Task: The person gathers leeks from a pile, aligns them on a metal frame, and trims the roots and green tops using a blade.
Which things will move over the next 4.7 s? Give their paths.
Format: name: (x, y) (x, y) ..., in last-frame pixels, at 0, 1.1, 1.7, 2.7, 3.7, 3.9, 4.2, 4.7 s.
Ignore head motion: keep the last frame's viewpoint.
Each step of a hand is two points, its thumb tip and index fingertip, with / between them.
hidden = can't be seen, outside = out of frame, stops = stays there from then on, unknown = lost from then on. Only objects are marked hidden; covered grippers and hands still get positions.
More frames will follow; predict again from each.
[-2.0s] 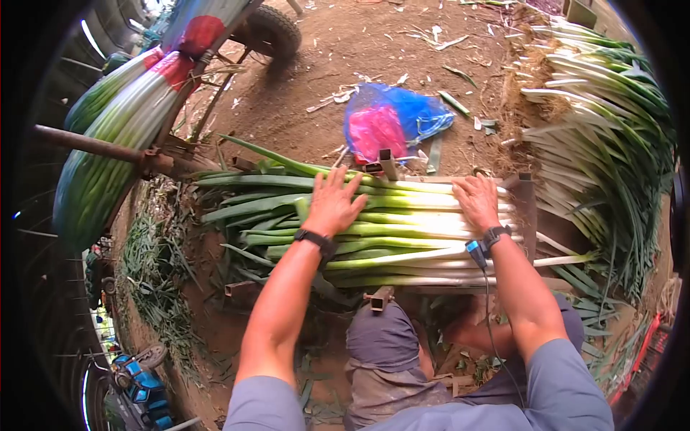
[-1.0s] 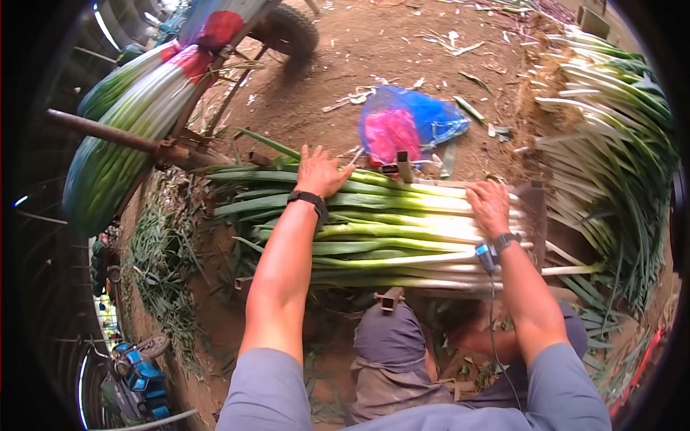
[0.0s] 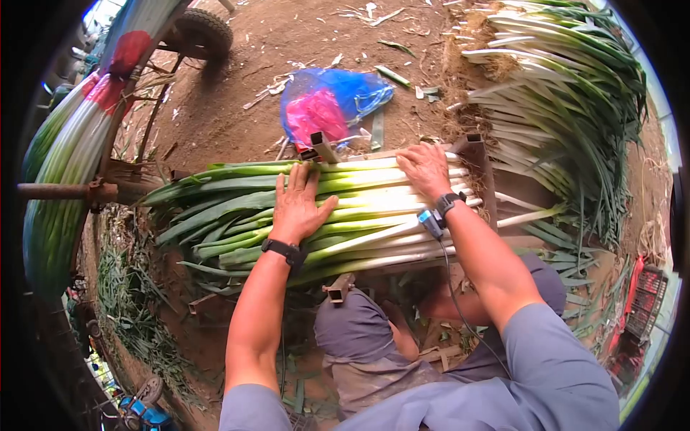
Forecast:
pair of long white-stemmed leeks: hidden hidden hidden hidden hidden hidden (543, 176) (548, 198)
left hand: (334, 198)/(315, 171) (342, 220)/(333, 175) (350, 216)/(334, 174) (350, 215)/(335, 174) (349, 214)/(333, 176) stops
right hand: (400, 161)/(399, 156) (511, 167)/(519, 144) (501, 149)/(502, 130) (493, 158)/(493, 137) (502, 154)/(507, 143) (499, 162)/(505, 146) (495, 176)/(503, 158) (506, 219)/(515, 213)

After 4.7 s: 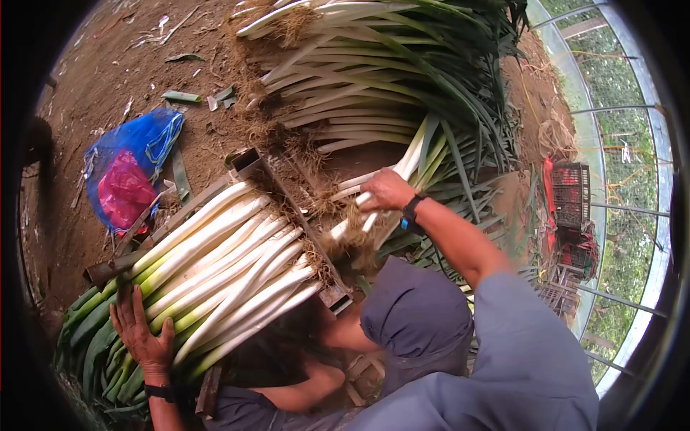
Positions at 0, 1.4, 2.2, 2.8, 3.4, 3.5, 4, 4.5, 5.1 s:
pair of long white-stemmed leeks: (410, 159) (515, 224) (622, 380) (576, 416) outside outside hidden hidden (190, 351)
left hand: (167, 319)/(134, 286) (162, 321)/(135, 292) (579, 401)/(614, 367) (509, 424)/(502, 412) outside outside unknown
right hand: (362, 208)/(371, 194) (535, 268)/(537, 247) unknown

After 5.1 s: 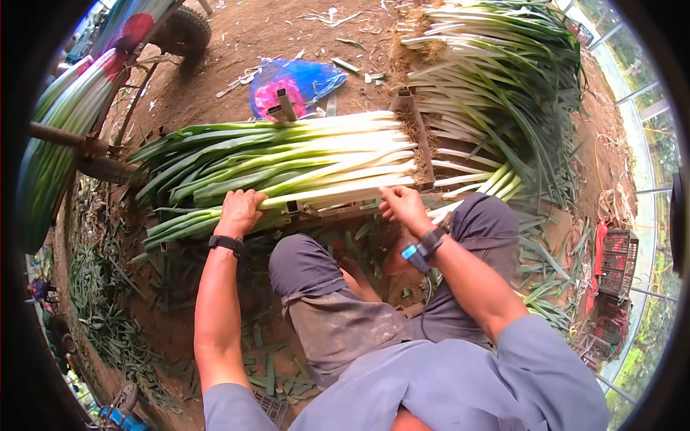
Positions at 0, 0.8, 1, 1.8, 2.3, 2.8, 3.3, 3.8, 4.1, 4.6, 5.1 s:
pair of long white-stemmed leeks: (289, 200) (290, 206) (287, 205) (296, 203) (299, 201) (301, 199) (306, 198) stops
thick leek with bushy roots: hidden hidden hidden hidden hidden hidden hidden (498, 203) (496, 206) (541, 198) (627, 139)
left hand: (261, 216)/(263, 199) (273, 217)/(275, 201) (275, 218)/(275, 202) (277, 199)/(271, 188) (277, 197)/(270, 196) (285, 204)/(282, 198) (276, 201)/(275, 197) (266, 204)/(264, 199) (266, 204)/(264, 199) (274, 204)/(273, 196) (282, 198)/(281, 195)
right hand: (379, 191)/(381, 198) (376, 195)/(370, 183) (379, 193)/(373, 182) (386, 166)/(385, 148) (385, 171)/(385, 166) (382, 186)/(382, 184) (516, 135)/(510, 125) (479, 213)/(480, 216) (478, 207)/(479, 219) (552, 204)/(543, 196) unknown

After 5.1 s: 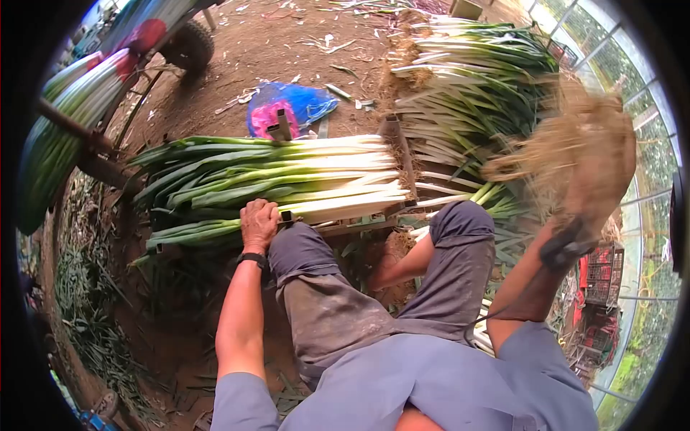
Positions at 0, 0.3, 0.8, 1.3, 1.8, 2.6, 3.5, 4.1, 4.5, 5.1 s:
thick leek with bushy roots: (582, 135) (375, 68) (283, 199) (306, 197) (300, 208) (308, 209) (308, 209) (308, 209) hidden hidden
pair of slender leeks with floppy leaves: (486, 198) (486, 198) (486, 198) (486, 198) (486, 198) (486, 198) (478, 203) (526, 217) (604, 255) (670, 274)
left hand: (276, 209)/(275, 207) (276, 209)/(275, 207) (275, 216)/(273, 213) (286, 205)/(289, 185) (283, 209)/(287, 196) (285, 209)/(286, 199) unknown
right hand: (618, 117)/(609, 98) (358, 108)/(359, 71) (349, 193)/(333, 181) (355, 196)/(348, 185) (350, 198)/(345, 190) (398, 148)/(390, 146) (460, 215)/(456, 217) (527, 246)/(515, 241) (610, 293)/(593, 281) unknown

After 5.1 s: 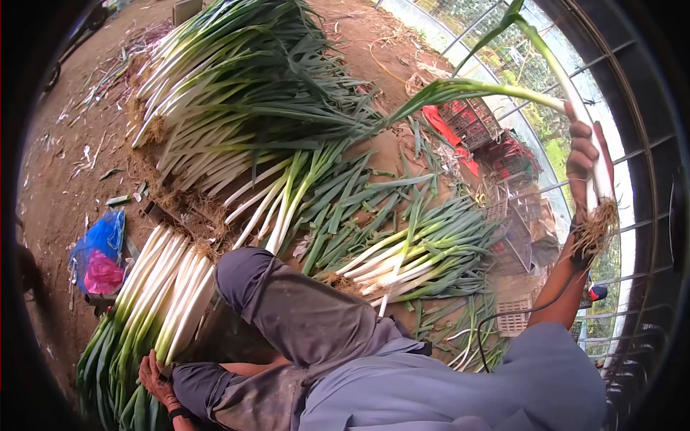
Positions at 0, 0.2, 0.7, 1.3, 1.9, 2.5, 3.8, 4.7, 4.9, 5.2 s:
pair of slender leeks with floppy leaves: (566, 102) (582, 91) (375, 198) (339, 213) stops
small bunch of rooted leeks: (289, 203) (289, 203) (289, 203) (279, 211) (325, 152) (43, 237) (144, 341) (153, 350) (148, 346) (156, 338)
right hand: (593, 124)/(563, 107) (598, 109)/(573, 91) (361, 216)/(355, 220) (274, 226)/(285, 226) (333, 142)/(322, 140) (77, 283)/(64, 266) (173, 303)/(154, 298) (191, 294)/(181, 286) (181, 298)/(171, 288) (187, 298)/(177, 288)

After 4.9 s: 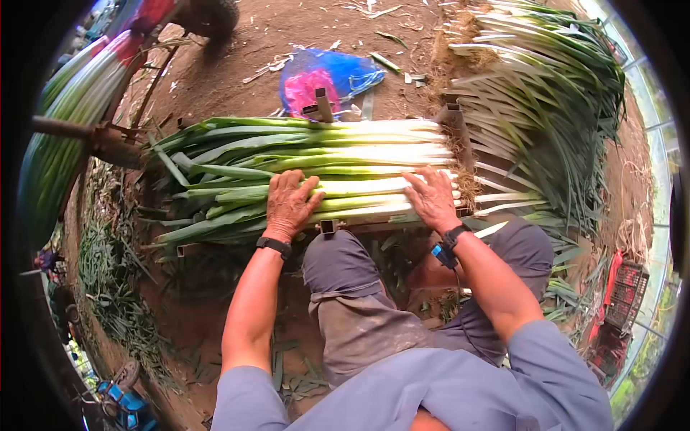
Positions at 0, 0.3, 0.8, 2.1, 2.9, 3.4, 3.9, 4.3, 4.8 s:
small bunch of rooted leeks: (336, 187) (347, 190) (357, 188) (357, 188) hidden hidden hidden hidden hidden
handful of thick leafy leeks: hidden hidden (531, 218) (530, 223) (327, 163) (343, 169) (332, 169) (322, 181) (325, 164)
left hand: (322, 194)/(315, 180) (315, 198)/(313, 179) (309, 196)/(304, 181) (308, 198)/(301, 180) (319, 196)/(313, 180) (319, 198)/(312, 181) (322, 198)/(312, 182) (285, 205)/(288, 205) (302, 174)/(306, 155)
right hand: (408, 191)/(407, 176) (409, 196)/(408, 180) (556, 176)/(549, 172) (529, 213)/(525, 211) (389, 167)/(375, 160) (389, 170)/(381, 164) (408, 176)/(410, 163) stops

